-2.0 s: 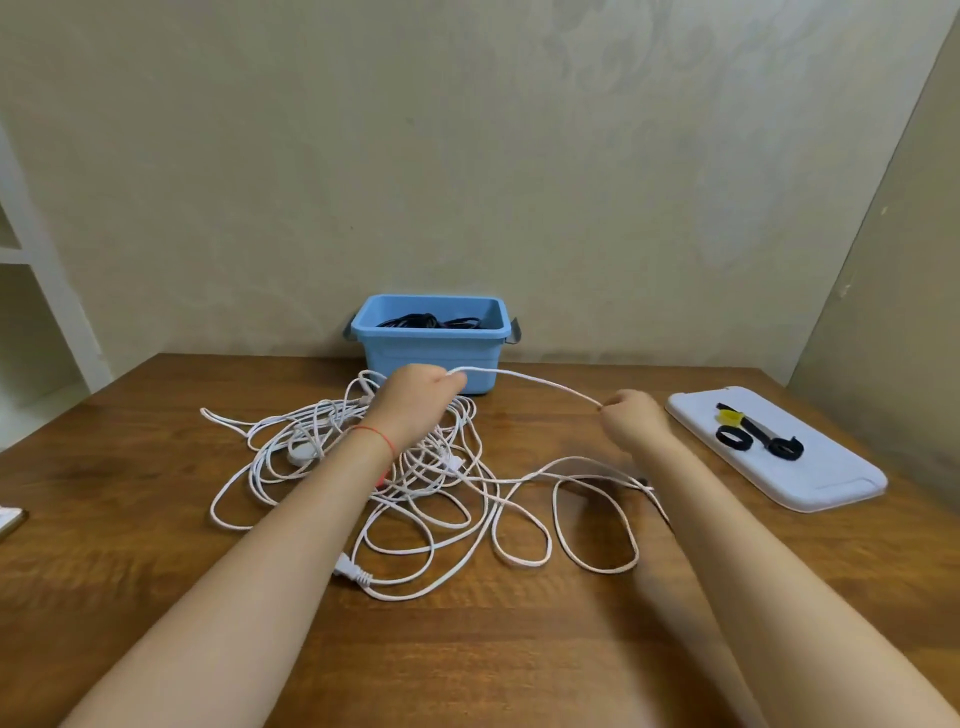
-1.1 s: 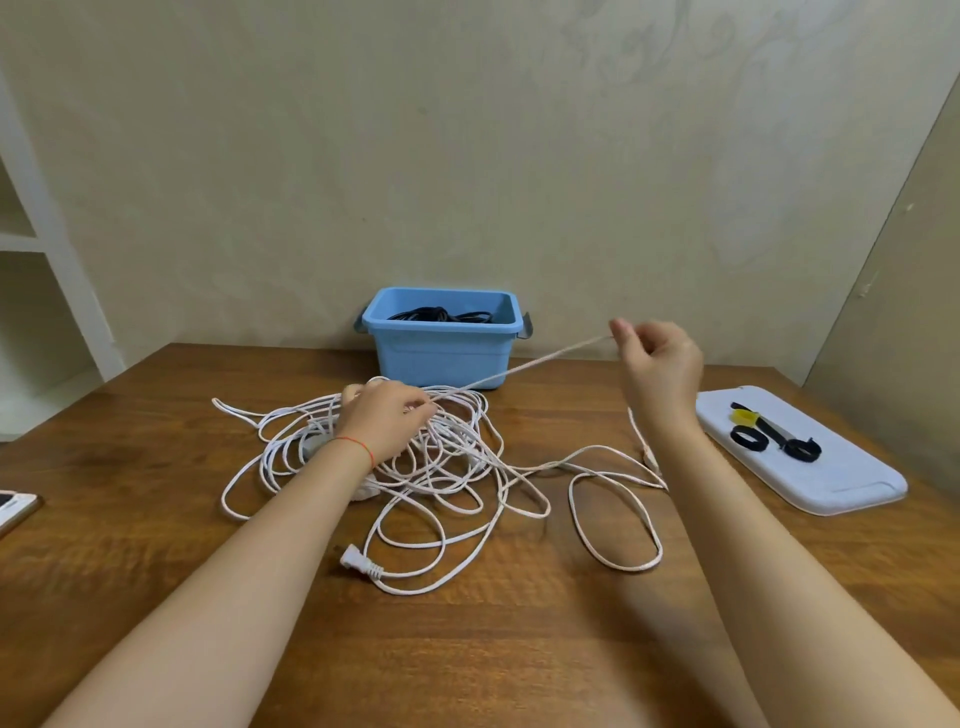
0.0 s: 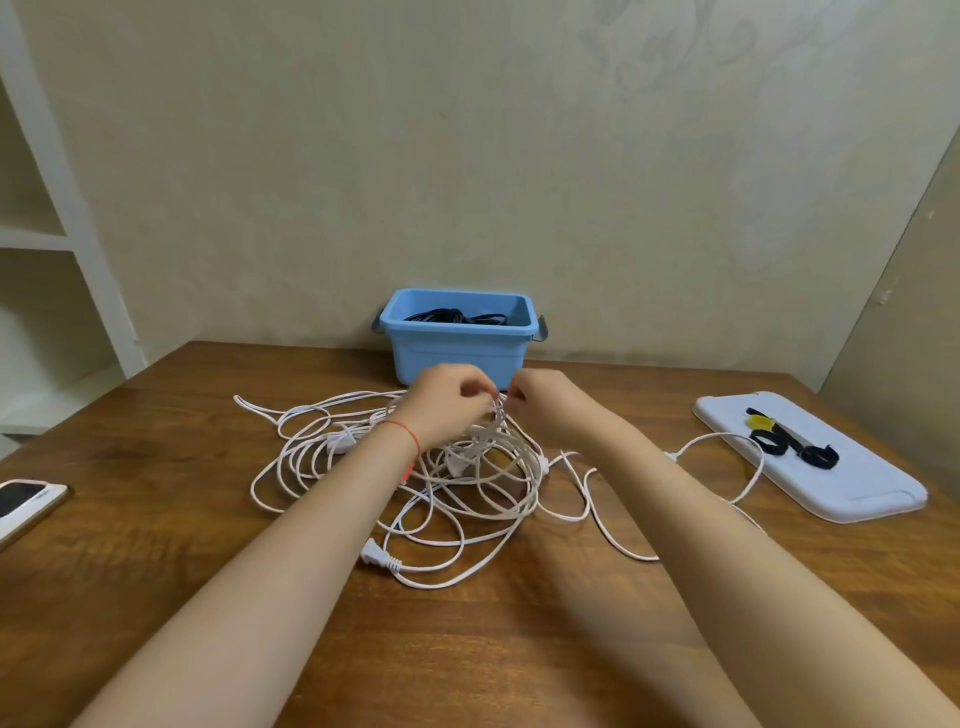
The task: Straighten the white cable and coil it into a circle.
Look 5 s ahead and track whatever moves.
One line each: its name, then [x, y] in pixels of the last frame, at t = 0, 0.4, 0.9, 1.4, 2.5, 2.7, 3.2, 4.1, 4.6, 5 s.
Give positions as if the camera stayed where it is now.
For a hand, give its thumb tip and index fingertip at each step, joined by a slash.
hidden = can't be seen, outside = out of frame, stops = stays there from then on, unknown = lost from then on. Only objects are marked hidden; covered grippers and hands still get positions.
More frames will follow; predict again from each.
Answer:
white extension cable: [547, 465] [568, 458] [573, 464] [576, 465] [565, 448] [560, 449] [589, 452] [580, 457] [575, 468] [622, 461]
tangled bunch of white cables: [420, 473] [418, 462] [393, 456] [417, 469] [410, 446] [412, 458] [404, 457] [388, 449] stops
left hand: [482, 386]/[495, 384] [430, 364]/[429, 389] [521, 427]/[539, 416] [504, 394]/[480, 424] [390, 361]/[404, 363] [434, 395]/[451, 406] [420, 364]/[446, 359] [534, 390]/[538, 399] [519, 397]/[510, 419] [537, 452]/[520, 450]
right hand: [513, 400]/[516, 407] [575, 289]/[575, 296] [557, 411]/[545, 416] [584, 386]/[568, 384] [614, 359]/[609, 379] [570, 408]/[570, 416] [450, 414]/[444, 418] [586, 330]/[571, 330] [599, 406]/[615, 368] [540, 422]/[531, 444]

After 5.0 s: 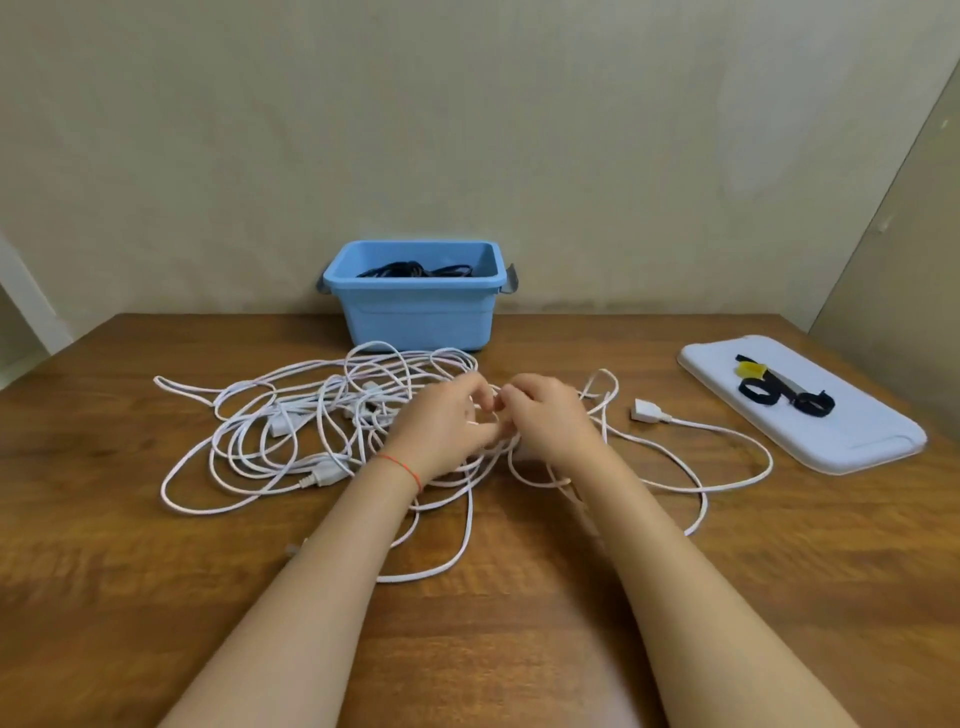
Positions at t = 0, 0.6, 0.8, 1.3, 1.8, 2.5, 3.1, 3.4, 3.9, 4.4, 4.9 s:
white extension cable: [600, 428] [559, 445] [567, 427] [541, 434] [601, 432] [541, 441] [596, 436] [545, 445] [540, 436] [585, 429] [604, 441]
tangled bunch of white cables: [338, 428] [337, 436] [340, 424] [343, 426] [340, 431] [335, 432] [383, 425] [382, 417] [383, 434] [315, 425] [313, 435]
left hand: [505, 423]/[486, 423] [474, 445]/[494, 430] [466, 421]/[445, 357] [478, 418]/[497, 417] [485, 451]/[485, 437] [487, 407]/[438, 421] [353, 332]/[369, 357] [347, 335]/[370, 355] [364, 359]/[377, 326] [398, 395]/[395, 411] [459, 406]/[464, 415]
right hand: [508, 389]/[499, 414] [543, 354]/[538, 357] [648, 320]/[636, 320] [539, 403]/[533, 396] [479, 424]/[476, 425] [556, 386]/[544, 391] [471, 412]/[482, 412] [529, 367]/[529, 368] [555, 370]/[539, 379] [655, 360]/[640, 361] [469, 401]/[460, 393]

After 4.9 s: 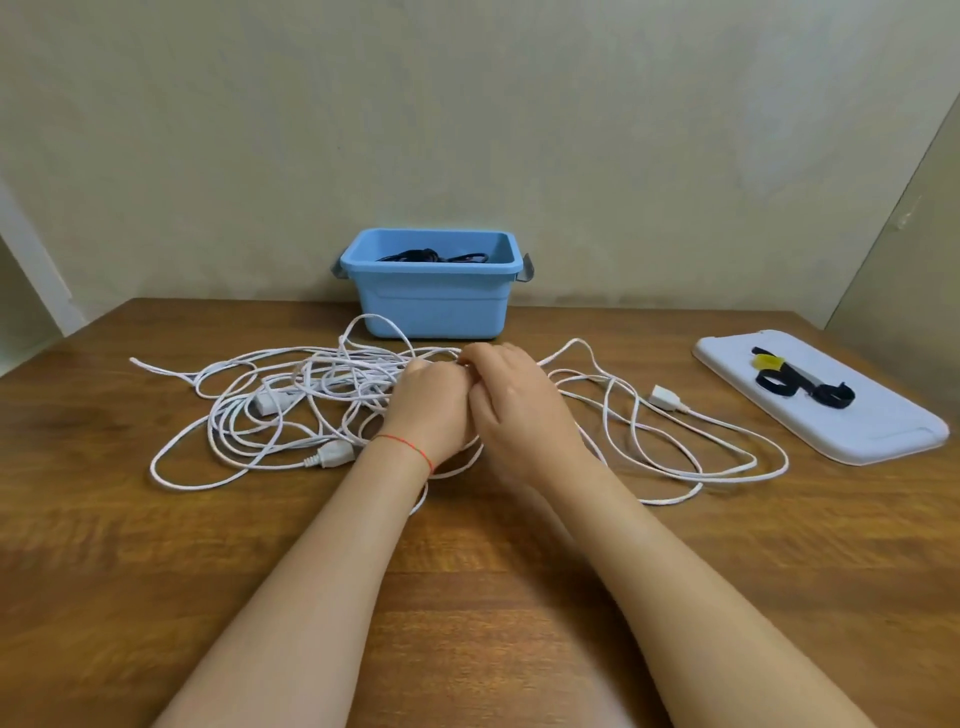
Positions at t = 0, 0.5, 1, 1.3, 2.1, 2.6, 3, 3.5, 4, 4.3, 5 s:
white extension cable: [622, 420] [640, 423] [569, 419] [630, 426] [650, 424] [638, 424] [627, 425] stops
tangled bunch of white cables: [330, 405] [336, 409] [338, 405] [338, 412] [347, 412] [381, 415] [377, 419] [375, 413] [410, 383] [417, 415] [431, 406]
left hand: [475, 384]/[480, 395] [437, 362]/[466, 358] [442, 354]/[449, 393] [463, 349]/[469, 389] [446, 341]/[457, 350] [454, 388]/[411, 392] [421, 362]/[404, 357] [454, 394]/[421, 412] [380, 330]/[388, 336] [470, 391]/[454, 382] [425, 351]/[423, 369]
right hand: [488, 375]/[478, 369] [533, 353]/[528, 356] [594, 369]/[602, 325] [480, 384]/[493, 378] [570, 371]/[559, 359] [486, 387]/[482, 390] [466, 394]/[470, 406] [473, 400]/[474, 396] [493, 355]/[485, 353] [501, 357]/[492, 355] [464, 378]/[464, 378]

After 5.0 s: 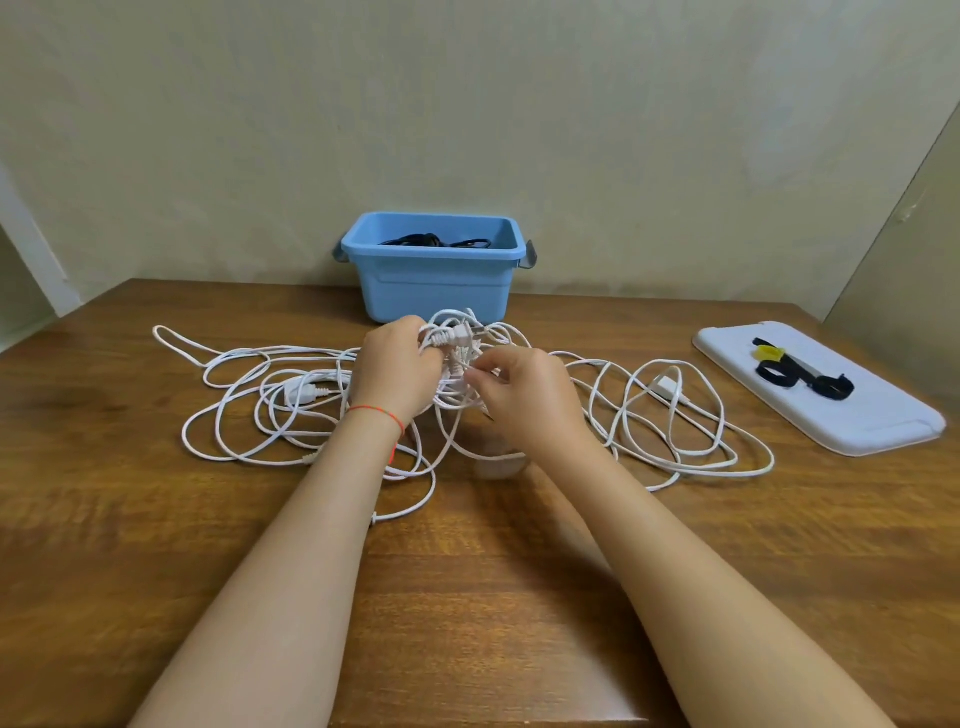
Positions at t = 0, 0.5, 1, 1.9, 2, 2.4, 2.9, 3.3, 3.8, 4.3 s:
white extension cable: [630, 417] [629, 410] [639, 409] [638, 407] [642, 407] [640, 411] [638, 412] [644, 410] [667, 410] [610, 431]
tangled bunch of white cables: [435, 390] [432, 385] [443, 403] [458, 407] [461, 406] [467, 395] [467, 397] [464, 399] [466, 394] [474, 364]
left hand: [428, 336]/[426, 354] [479, 319]/[493, 336] [448, 365]/[464, 370] [469, 367]/[465, 371] [468, 365]/[464, 364] [457, 345]/[459, 339] [430, 316]/[435, 327] [447, 344]/[467, 354] [461, 344]/[463, 365] [457, 311]/[474, 316]
right hand: [468, 364]/[467, 364] [509, 359]/[496, 365] [511, 393]/[508, 410] [520, 386]/[513, 394] [524, 379]/[517, 387] [515, 359]/[506, 363] [526, 355]/[515, 355] [529, 366]/[526, 371] [535, 374]/[534, 377] [538, 348]/[533, 344]

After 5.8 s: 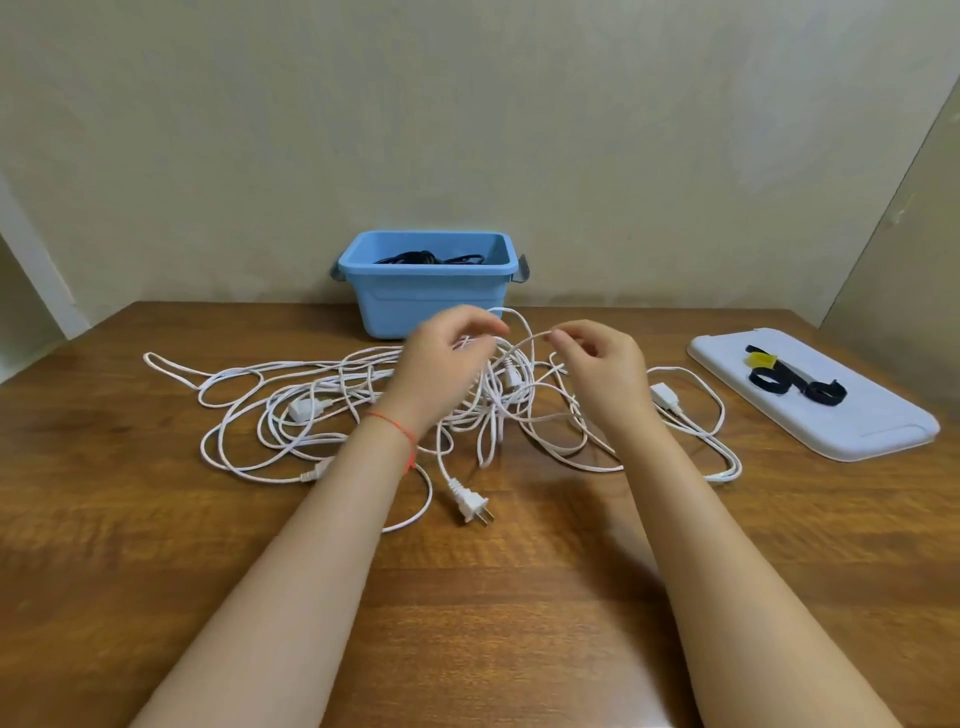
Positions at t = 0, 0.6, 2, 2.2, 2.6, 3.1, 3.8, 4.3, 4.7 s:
white extension cable: [578, 420] [585, 398] [642, 400] [561, 423] [550, 406] [562, 437] [560, 394] stops
tangled bunch of white cables: [375, 398] [363, 393] [351, 409] stops
left hand: [494, 341]/[512, 333] [466, 361]/[456, 387] [515, 341]/[523, 375] [453, 341]/[456, 355] [408, 320]/[435, 310] [501, 344]/[508, 371] [463, 336]/[480, 343] [426, 310]/[446, 313] [411, 318]/[420, 329]
right hand: [558, 333]/[543, 337] [627, 344]/[607, 329] [510, 359]/[523, 362] [528, 358]/[545, 369] [563, 383]/[559, 384] [496, 393]/[491, 392] [559, 345]/[563, 376] [609, 346]/[609, 352] [608, 313]/[608, 320]

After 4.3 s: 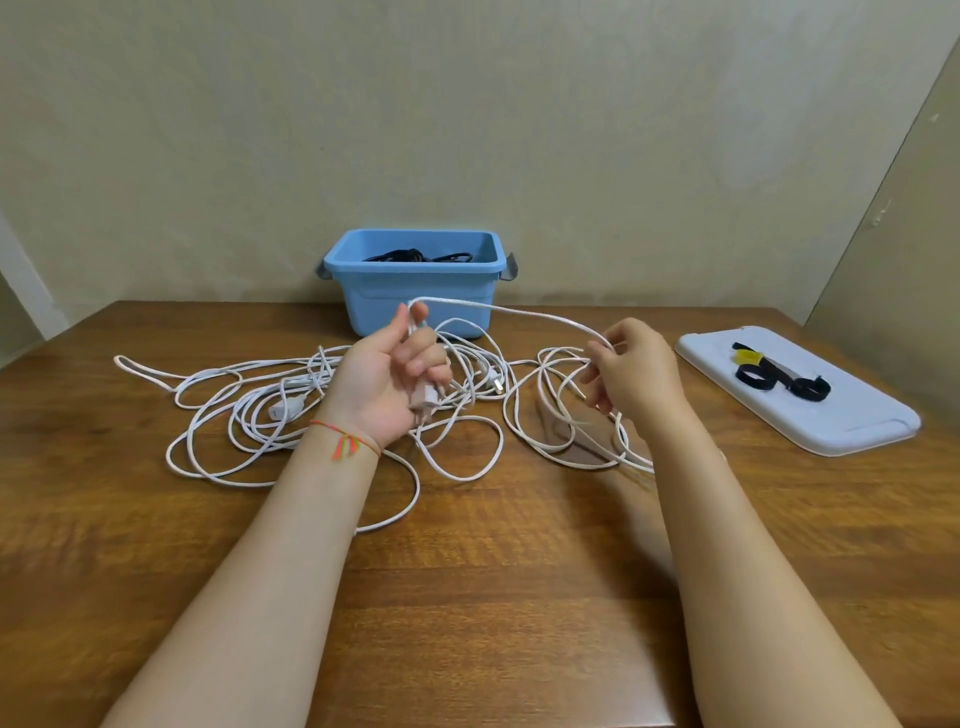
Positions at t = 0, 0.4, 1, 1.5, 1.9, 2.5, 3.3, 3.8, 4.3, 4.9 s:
white extension cable: [547, 383] [544, 384] [568, 368] [528, 388] [525, 389] [516, 377] [533, 413] [503, 381] [490, 381] [527, 403]
left hand: [412, 307]/[431, 310] [397, 315]/[405, 326] [484, 332]/[490, 371] [483, 340]/[462, 376] [492, 349]/[478, 378] [390, 318]/[391, 335] [525, 385]/[479, 420] [426, 311]/[407, 360] [362, 327]/[365, 351] [510, 347]/[500, 381]
right hand: [596, 343]/[596, 349] [595, 310]/[595, 316] [470, 421]/[457, 416] [532, 344]/[525, 347] [558, 304]/[546, 307] [575, 355]/[576, 361] [534, 400]/[539, 395] [561, 344]/[567, 356] [571, 366]/[585, 374] [515, 331]/[527, 351]

